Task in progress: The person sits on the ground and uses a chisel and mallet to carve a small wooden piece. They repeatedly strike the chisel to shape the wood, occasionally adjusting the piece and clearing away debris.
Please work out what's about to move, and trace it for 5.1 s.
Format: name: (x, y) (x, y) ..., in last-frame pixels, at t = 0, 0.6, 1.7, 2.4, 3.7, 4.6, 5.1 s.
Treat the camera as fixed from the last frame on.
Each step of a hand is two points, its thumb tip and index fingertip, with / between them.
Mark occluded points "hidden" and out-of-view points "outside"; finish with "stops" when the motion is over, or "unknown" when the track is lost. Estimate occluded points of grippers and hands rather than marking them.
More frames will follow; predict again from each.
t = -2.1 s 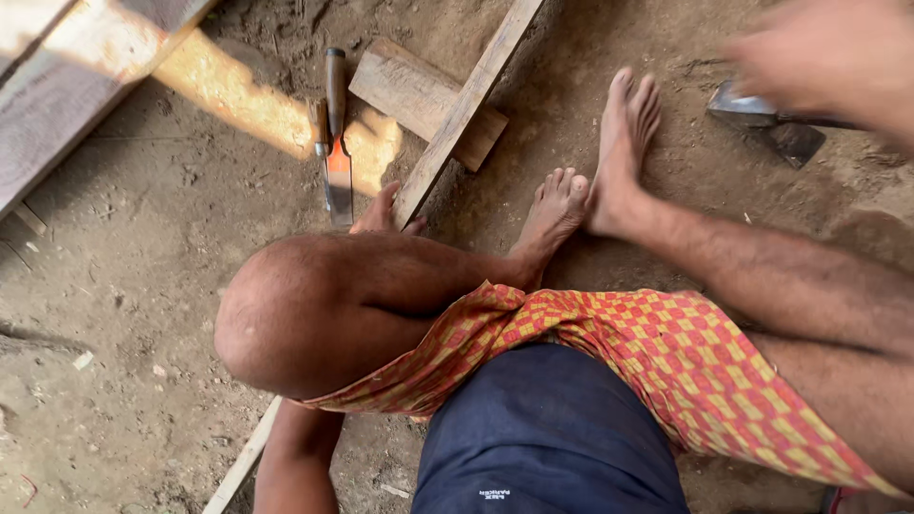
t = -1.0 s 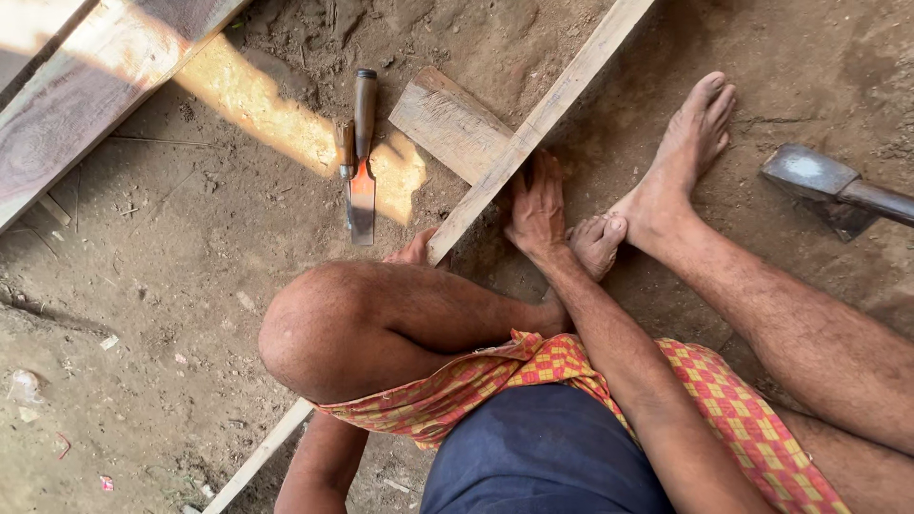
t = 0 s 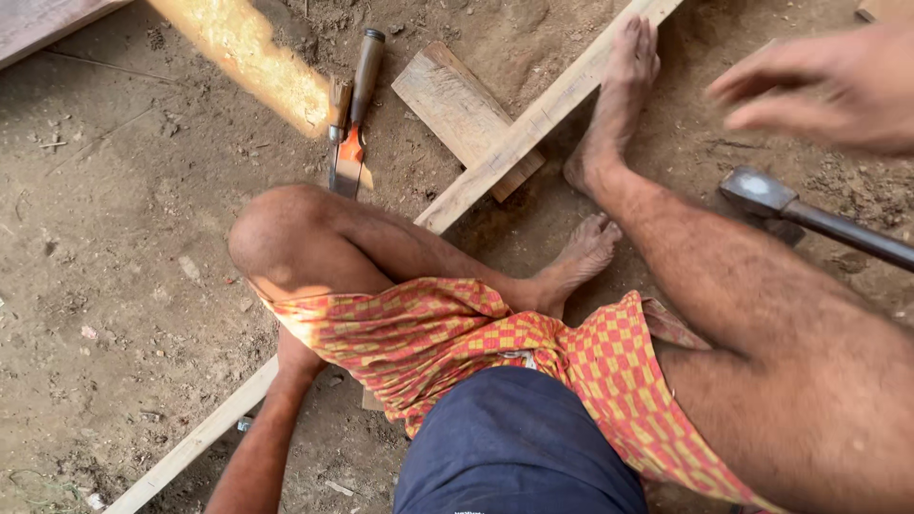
long narrow wooden plank: (454, 204) (482, 203) stops
wide chisel with orange blade: (354, 126) (354, 126) (384, 160) (474, 36) (559, 60) (573, 188) (586, 292)
narrow chisel with wooden handle: (336, 133) (336, 133) (392, 67) hidden hidden hidden (363, 53)
left hand: (343, 320)/(335, 308) (342, 159)/(324, 162) (411, 115)/(390, 86) (552, 38)/(494, 47) (622, 58)/(608, 52) unknown
right hand: (689, 138)/(686, 114) (629, 211)/(626, 219) (613, 212)/(613, 219) (676, 151)/(669, 140) (601, 64)/(595, 63) (644, 62)/(659, 60) (674, 85)/(684, 67)

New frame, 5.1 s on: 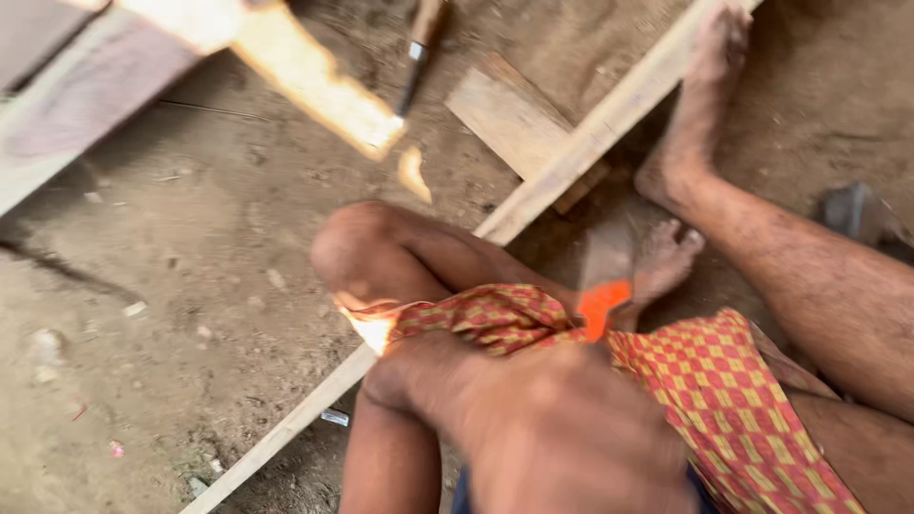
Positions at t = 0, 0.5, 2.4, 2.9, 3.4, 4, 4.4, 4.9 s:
wide chisel with orange blade: (597, 321) (536, 89) hidden (651, 27) (709, 49) (747, 121) (782, 101) outside
long-handled iron adze (mallet): (854, 217) (854, 217) (854, 217) (854, 217) (831, 215) outside outside outside
left hand: outside/(736, 483) (663, 128)/(582, 123) unknown
right hand: (718, 39)/(732, 14) (674, 29)/(672, 13) (692, 30)/(650, 33) (679, 31)/(615, 43) (600, 78)/(616, 38) (859, 66)/(891, 15) outside outside

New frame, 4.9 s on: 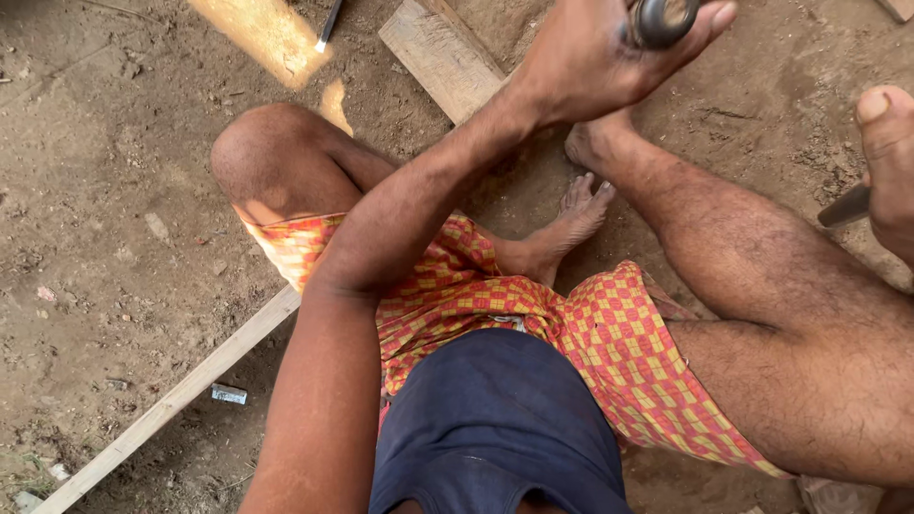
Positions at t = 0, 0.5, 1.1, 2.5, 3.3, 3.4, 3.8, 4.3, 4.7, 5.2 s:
wide chisel with orange blade: (661, 19) (631, 39) hidden (594, 89) (610, 93) (615, 87) (600, 63) (599, 83) (596, 91) (589, 67)
long-handled iron adze (mallet): (850, 206) (838, 202) (781, 73) (871, 175) outside (865, 130) (909, 42) (897, 37) outside (833, 74)
left hand: (724, 21)/(673, 38) (701, 34)/(649, 45) (645, 70)/(602, 85) (655, 87)/(592, 102) (661, 86)/(596, 105) (666, 106)/(640, 89) (662, 73)/(625, 66) (654, 94)/(620, 87) (660, 100)/(608, 100) (638, 109)/(645, 75)
right hand: (868, 102)/(843, 131) (852, 113)/(833, 136) (739, 111)/(755, 98) (736, 141)/(749, 89) (834, 142)/(855, 147) (844, 133)/(863, 136) (754, 142)/(777, 124) (741, 125)/(771, 68) (861, 79)/(892, 69) (727, 146)/(730, 117)

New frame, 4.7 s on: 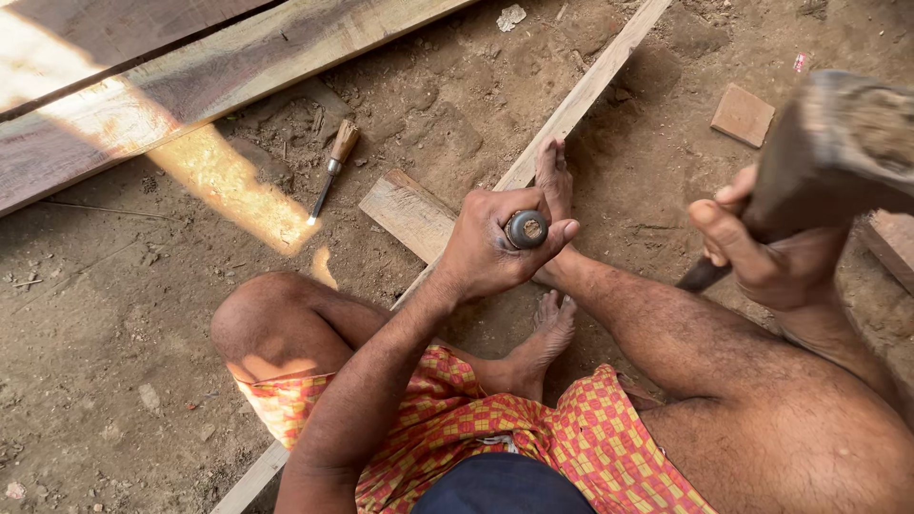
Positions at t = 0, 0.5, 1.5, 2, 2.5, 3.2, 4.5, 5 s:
wide chisel with orange blade: (526, 230) (514, 218) (485, 187) (417, 165) (415, 163) (421, 161) hidden hidden
long-handled iron adze (mallet): (800, 186) (677, 206) (746, 251) (744, 240) (756, 232) (765, 227) (810, 231) (802, 220)
left hand: (572, 232)/(536, 235) (559, 239)/(558, 216) (503, 230)/(504, 193) (382, 98)/(389, 116) (389, 83)/(397, 102) (395, 84)/(405, 111) unknown
right hand: (704, 203)/(720, 196) (640, 252)/(636, 230) (560, 165)/(565, 164) (561, 154)/(571, 158) (548, 151)/(567, 150) (543, 148)/(567, 149) (579, 263)/(563, 167) (560, 254)/(541, 168)

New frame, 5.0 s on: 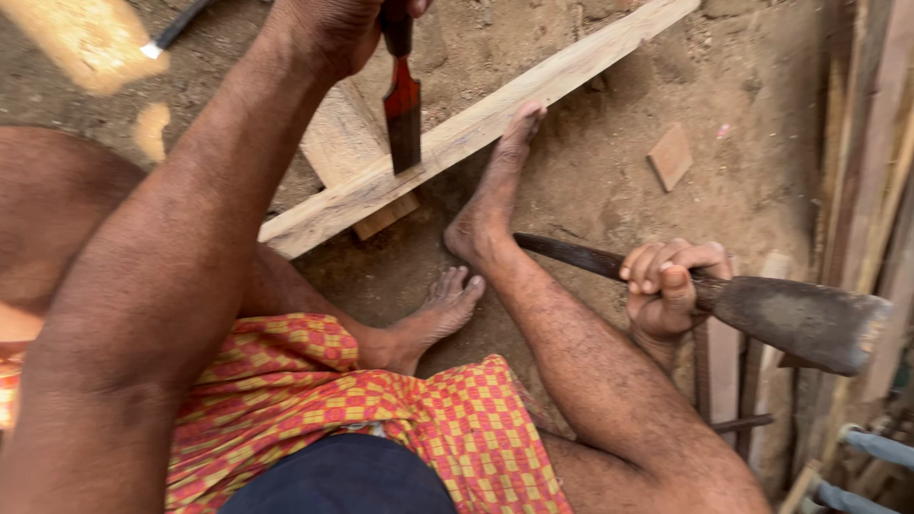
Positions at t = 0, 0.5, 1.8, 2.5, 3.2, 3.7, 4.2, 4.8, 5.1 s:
wide chisel with orange blade: hidden (422, 72) (456, 97) (506, 60) (510, 113) (520, 59) (533, 74) (558, 42) (518, 68)
long-handled iron adze (mallet): (711, 293) (724, 300) (676, 275) outside (702, 115) (831, 231) outside (847, 205) (892, 224)
right hand: (485, 227)/(510, 126) (541, 128)/(545, 132) (585, 201)/(535, 120) (812, 128)/(841, 111) (682, 175)/(697, 154) (715, 228)/(724, 250) (912, 229)/outside (706, 211)/(726, 247) (782, 204)/(793, 230)

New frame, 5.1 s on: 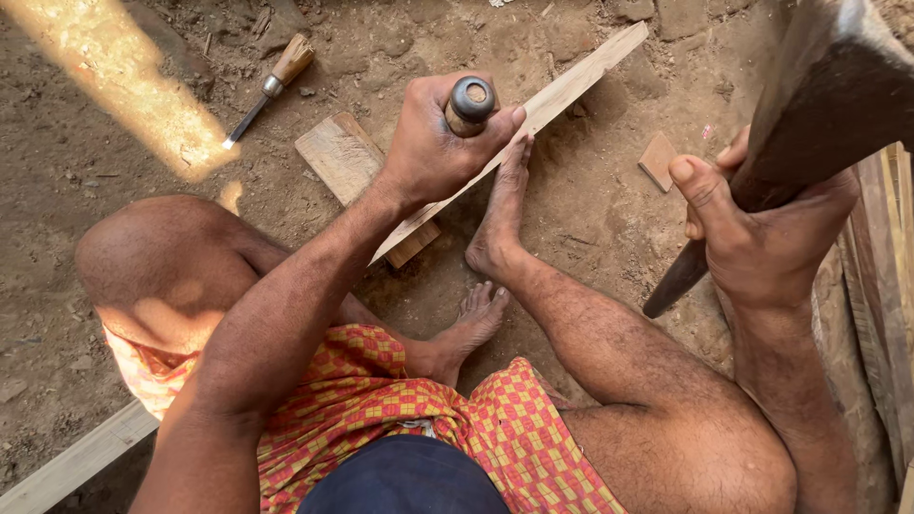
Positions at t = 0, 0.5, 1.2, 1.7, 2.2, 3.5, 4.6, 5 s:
long narrow wooden plank: (407, 228) (407, 228) (407, 228) (407, 228) (407, 228) (405, 213) (401, 228) (386, 225)
wide chisel with orange blade: (470, 109) (453, 126) (462, 125) (375, 174) (367, 51) (238, 189) stops
long-handled iron adze (mallet): (778, 157) (597, 121) (627, 154) (691, 340) (664, 330) (649, 321) stops
short flat wooden block: (354, 171) (354, 171) (354, 171) (354, 171) (354, 171) (354, 171) (348, 190) (334, 185)
left hand: (510, 118)/(478, 137) (501, 125)/(493, 128) (507, 151)/(471, 157) (455, 184)/(414, 195) (381, 85)/(341, 34) (363, 246)/(367, 218) (369, 257)/(366, 227) (363, 257)/(358, 232)
right hand: (693, 161)/(709, 179) (601, 168)/(604, 141) (588, 219)/(612, 187) (584, 278)/(596, 275) (554, 276)/(567, 267) (524, 162)/(518, 163) (371, 280)/(395, 230) (371, 273)/(391, 233)

